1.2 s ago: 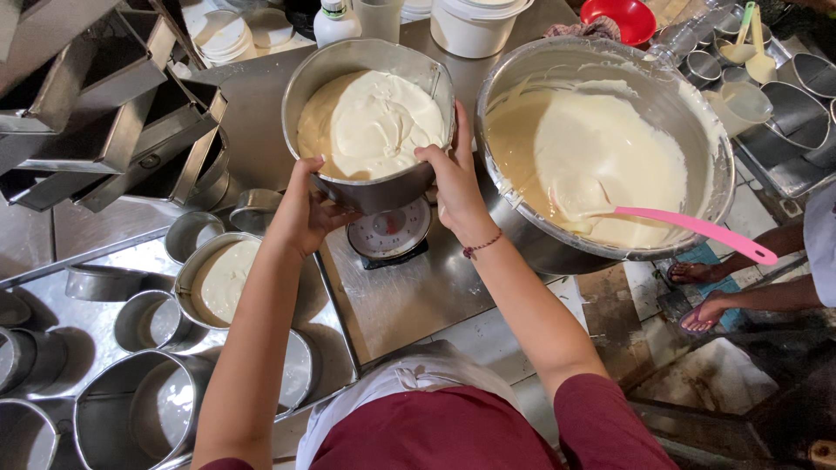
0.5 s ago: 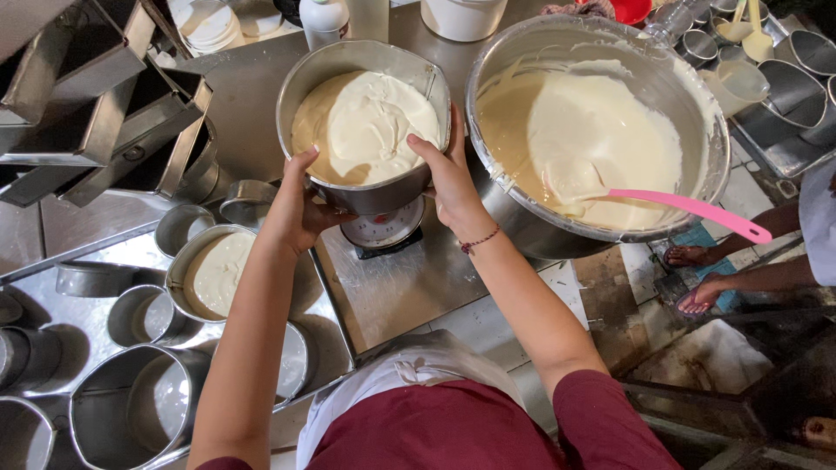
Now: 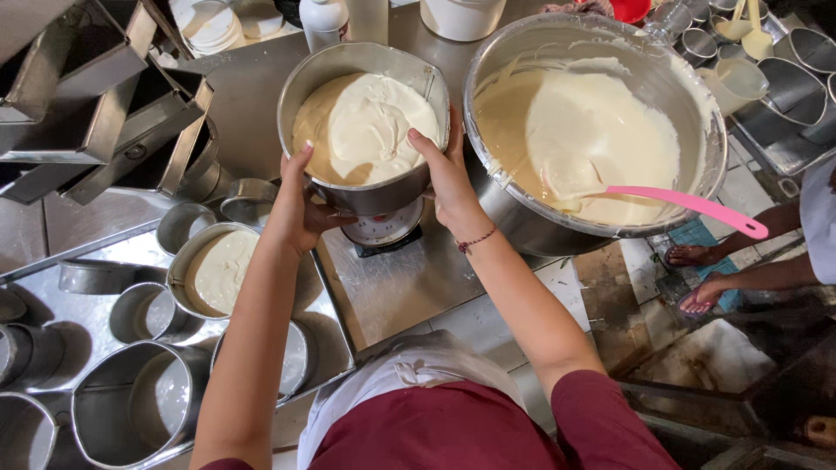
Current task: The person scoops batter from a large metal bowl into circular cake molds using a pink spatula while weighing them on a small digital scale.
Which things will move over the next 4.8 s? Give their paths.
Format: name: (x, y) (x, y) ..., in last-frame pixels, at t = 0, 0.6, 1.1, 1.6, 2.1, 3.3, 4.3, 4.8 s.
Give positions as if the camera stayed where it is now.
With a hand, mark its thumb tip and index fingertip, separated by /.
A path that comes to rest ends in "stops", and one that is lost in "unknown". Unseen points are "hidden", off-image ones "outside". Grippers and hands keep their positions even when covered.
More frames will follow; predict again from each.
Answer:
large round cake mold with batter: (364, 128) (359, 119) (304, 302) (303, 292) (259, 314) (280, 263) (287, 268) (282, 272)
small round metal mold: (98, 275) (98, 275) (98, 275) (98, 275) (98, 275) outside outside outside
small round metal mold: hidden hidden hidden hidden hidden (54, 283) (38, 274) (20, 226)
left hand: (307, 138)/(288, 143) (248, 277)/(299, 241) (178, 293)/(235, 261) (162, 301)/(219, 254) (58, 411)/(116, 324) (3, 262)/(9, 263) (103, 268)/(47, 246) (64, 243)/(72, 235)
right hand: (407, 121)/(452, 98) (439, 140)/(428, 141) (404, 261)/(367, 253) (393, 276)/(384, 243) (334, 259)/(328, 280) (344, 269)/(333, 250) (347, 278)/(342, 259) (339, 282)/(337, 259)

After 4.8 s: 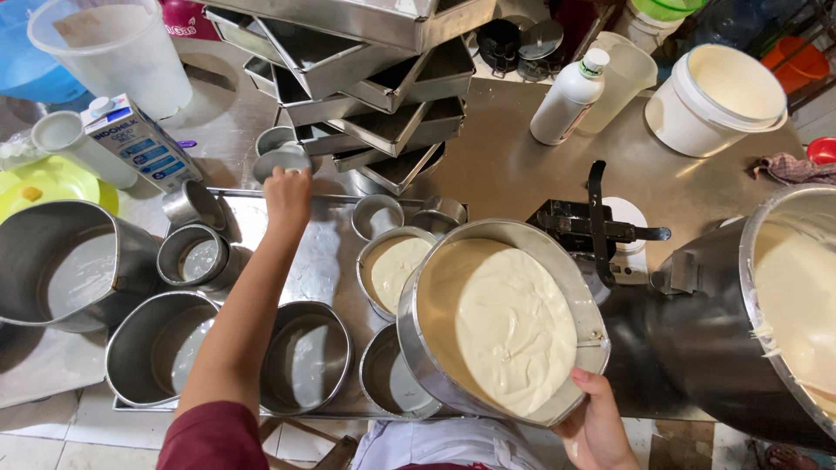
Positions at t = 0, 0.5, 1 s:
large round cake mold with batter: (503, 322) (474, 314) (255, 250)
small round metal mold: (282, 166) (307, 164) hidden
left hand: (295, 189)/(303, 185) (293, 182)/(309, 175) (113, 351)/(67, 364)
right hand: (577, 370)/(557, 336) (547, 359)/(523, 338) (300, 264)/(316, 252)

